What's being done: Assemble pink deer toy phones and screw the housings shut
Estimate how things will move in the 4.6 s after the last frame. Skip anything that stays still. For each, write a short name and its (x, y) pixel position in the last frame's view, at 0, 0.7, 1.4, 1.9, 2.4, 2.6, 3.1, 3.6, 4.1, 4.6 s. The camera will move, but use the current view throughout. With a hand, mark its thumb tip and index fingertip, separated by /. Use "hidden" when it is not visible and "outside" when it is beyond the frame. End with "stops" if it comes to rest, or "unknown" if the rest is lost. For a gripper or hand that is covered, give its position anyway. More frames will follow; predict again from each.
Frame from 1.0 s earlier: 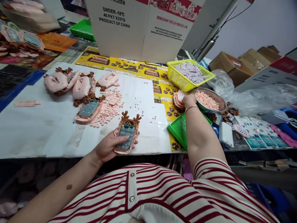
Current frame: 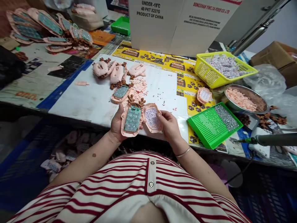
pink phone housing with brown antlers and green circuit board: (132, 119) (134, 117) (146, 113) (145, 127) (145, 123) (147, 123) (158, 122) (164, 114) (164, 117) (165, 115)
pink phone shell with white keypad: (152, 118) (155, 119) (148, 115) (147, 128) (146, 126) (148, 125) (158, 124) (164, 116) stops
left hand: (124, 101)/(141, 106) (131, 100)/(142, 105) (155, 111)/(152, 107) (149, 116)/(150, 113) (150, 127)/(149, 117) (155, 127)/(149, 116) (163, 126)/(161, 117) (161, 115)/(161, 108) (165, 119)/(165, 113) (162, 119)/(162, 110)
right hand: (157, 112)/(156, 112) (160, 119)/(152, 117) (145, 125)/(147, 113) (150, 133)/(142, 127) (148, 132)/(144, 119) (151, 130)/(148, 118) (156, 129)/(156, 120) (164, 118)/(162, 110) (161, 123)/(158, 111) (166, 120)/(165, 108)

